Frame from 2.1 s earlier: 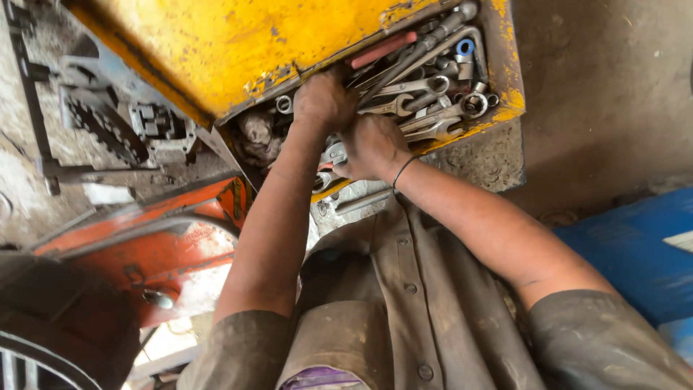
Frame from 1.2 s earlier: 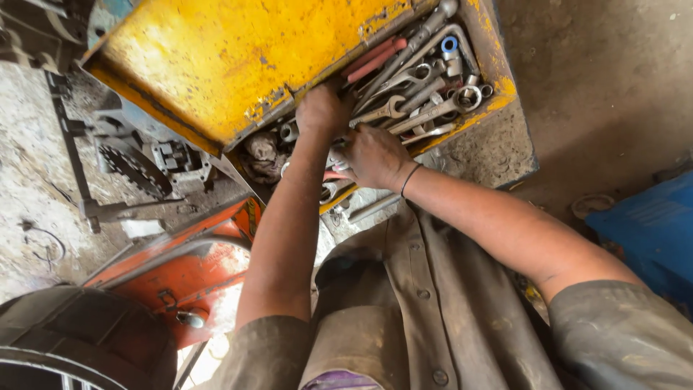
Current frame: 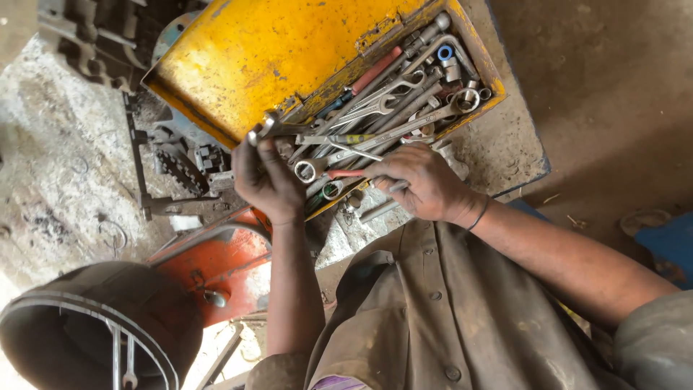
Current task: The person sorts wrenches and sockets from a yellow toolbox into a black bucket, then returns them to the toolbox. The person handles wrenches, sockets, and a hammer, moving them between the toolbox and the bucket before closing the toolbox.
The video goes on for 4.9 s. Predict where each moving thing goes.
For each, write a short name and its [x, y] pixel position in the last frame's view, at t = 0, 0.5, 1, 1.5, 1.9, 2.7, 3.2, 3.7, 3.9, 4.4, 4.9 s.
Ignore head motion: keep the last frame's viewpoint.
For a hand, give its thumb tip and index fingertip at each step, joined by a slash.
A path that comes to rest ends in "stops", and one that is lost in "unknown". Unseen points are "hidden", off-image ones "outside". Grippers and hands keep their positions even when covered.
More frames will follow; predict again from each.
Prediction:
large open-end wrench: [398, 186] [433, 211] [317, 284] [221, 361] [204, 387] outside outside outside stops
dull steel combination wrench: [263, 128] [282, 355] [303, 288] [209, 346] [204, 356] outside outside outside stops
thin shiny wrench: [353, 149] [353, 149] [353, 149] [355, 162] [297, 305] hidden hidden hidden hidden hidden hidden
left hand: [265, 139]/[265, 127] [262, 230]/[276, 223] [339, 250]/[350, 238] [293, 287]/[292, 261] [284, 295]/[293, 279] [166, 369]/[168, 364] [159, 351]/[161, 345] [201, 323]/[200, 326] [184, 323]/[191, 321] [203, 321]/[206, 328] [174, 340]/[182, 333]
right hand: [380, 180]/[371, 171] [489, 107]/[459, 114] [357, 207]/[356, 198] [376, 171]/[382, 171] [318, 320]/[323, 305] [393, 236]/[394, 226] [391, 243]/[392, 233] [390, 244]/[392, 236] [392, 243]/[393, 235] [388, 251]/[392, 242] [391, 254]/[395, 246]

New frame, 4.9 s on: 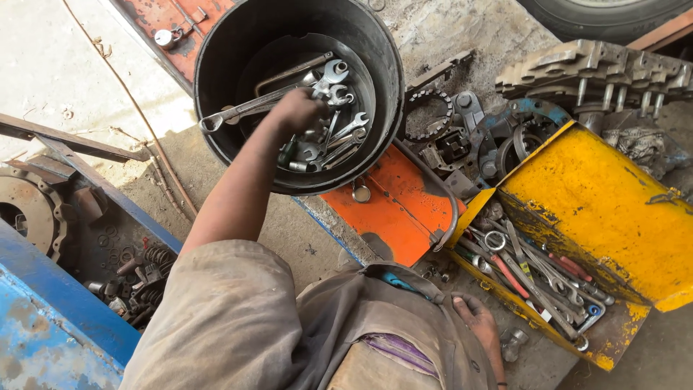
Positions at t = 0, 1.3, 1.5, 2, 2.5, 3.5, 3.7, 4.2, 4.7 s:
bunch of small wrenches: [323, 117] [326, 117] [330, 118] [305, 81] [382, 260] [313, 160] [349, 162] [358, 139] [361, 144]
left hand: [324, 110]/[323, 114] [336, 111]/[340, 109] [339, 113]/[344, 113] [310, 76]/[314, 73] [388, 258]/[395, 255] [312, 166]/[320, 163] [345, 175]/[349, 176] [349, 150]/[349, 146] [355, 149]/[353, 147]
right hand: [457, 299]/[451, 298] [454, 302]/[450, 302] [454, 301]/[450, 301] [447, 302]/[442, 301] [422, 296]/[421, 295] [406, 219]/[411, 218] [400, 217]/[406, 215] [394, 228]/[397, 222] [388, 225]/[392, 221]

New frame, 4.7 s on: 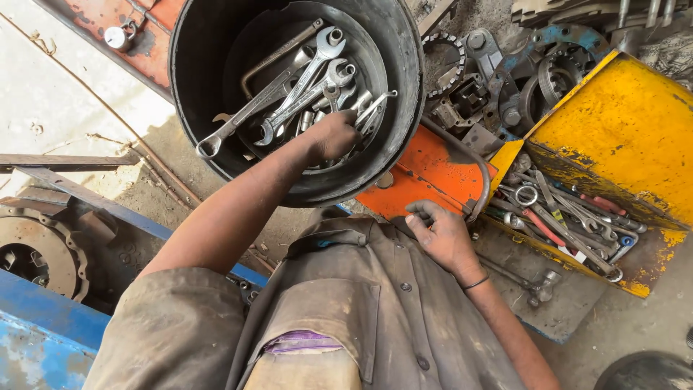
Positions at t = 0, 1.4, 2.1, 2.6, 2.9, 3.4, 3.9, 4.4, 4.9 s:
left hand: [359, 136]/[356, 131] [365, 135]/[359, 116] [334, 96]/[329, 90] [316, 153]/[330, 154] [309, 156]/[319, 151] [319, 143]/[332, 153] [304, 149]/[299, 139] [311, 127]/[310, 112] [309, 123]/[339, 85]
right hand: [410, 217]/[412, 209] [402, 223]/[402, 215] [401, 222]/[401, 215] [397, 228]/[400, 222] [397, 225]/[399, 219] stops

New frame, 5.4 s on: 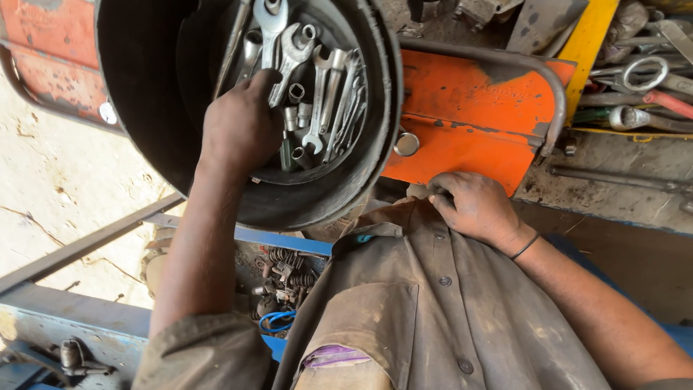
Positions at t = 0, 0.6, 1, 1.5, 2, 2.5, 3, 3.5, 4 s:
left hand: [271, 110]/[274, 78] [332, 116]/[336, 101] [590, 170]/[605, 155] [603, 169]/[610, 164] outside outside outside outside outside
right hand: [433, 197]/[435, 189] [476, 195]/[480, 193] outside outside outside [659, 100]/outside [646, 115]/[681, 86] [670, 117]/outside outside

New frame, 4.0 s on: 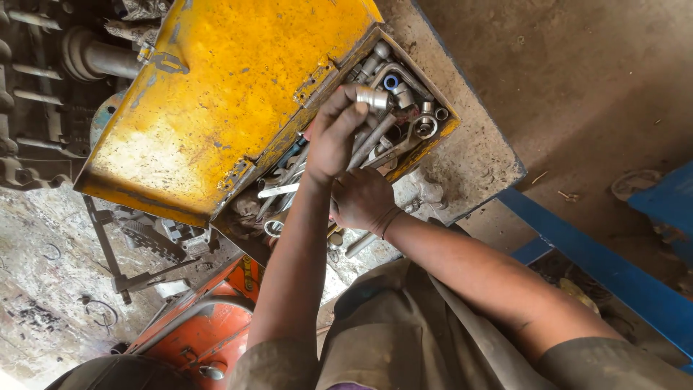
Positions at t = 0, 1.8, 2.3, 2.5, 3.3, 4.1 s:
large double ring spanner: [360, 169] [313, 153] [305, 173] stops
white and red tape roll: hidden [396, 166] [396, 166] [396, 166] [378, 186] hidden
long steel hex key: hidden hidden hidden hidden [391, 198] [300, 209]
left hand: [362, 106]/[373, 98] [295, 214]/[287, 204] [329, 228]/[323, 220] [332, 232]/[328, 222] [339, 230]/[330, 225] [331, 229]/[322, 231]
right hand: [330, 196]/[337, 193] [428, 81]/[435, 72] [420, 153]/[415, 148] [422, 157]/[421, 152] [417, 204]/[441, 201] [341, 184]/[336, 170]

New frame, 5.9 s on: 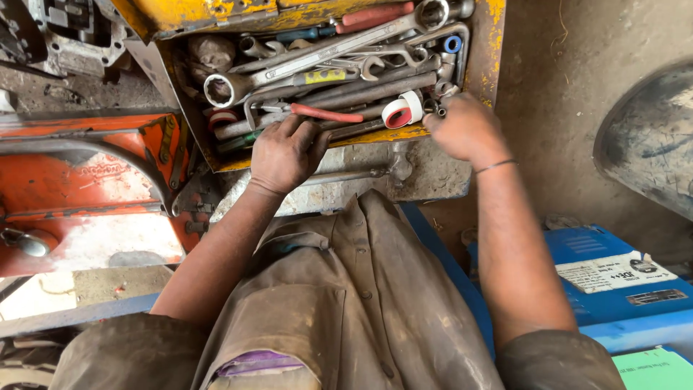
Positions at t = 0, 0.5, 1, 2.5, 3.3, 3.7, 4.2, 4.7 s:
large double ring spanner: [325, 51] [325, 51] [325, 51] [325, 51] [325, 51] [323, 22] [331, 12] [328, 17]
left hand: [325, 137]/[314, 134] [326, 136]/[317, 134] [292, 118]/[303, 126] outside [159, 238]/[131, 195] [308, 91]/[273, 17] [340, 84]/[314, 4] [337, 69]/outside
right hand: [431, 119]/[448, 108] [448, 96]/[451, 80] [407, 131]/[419, 108] [350, 196]/[353, 180] [343, 212]/[342, 196] [363, 203]/[368, 193] [382, 199]/[390, 189] [394, 172]/[397, 163]

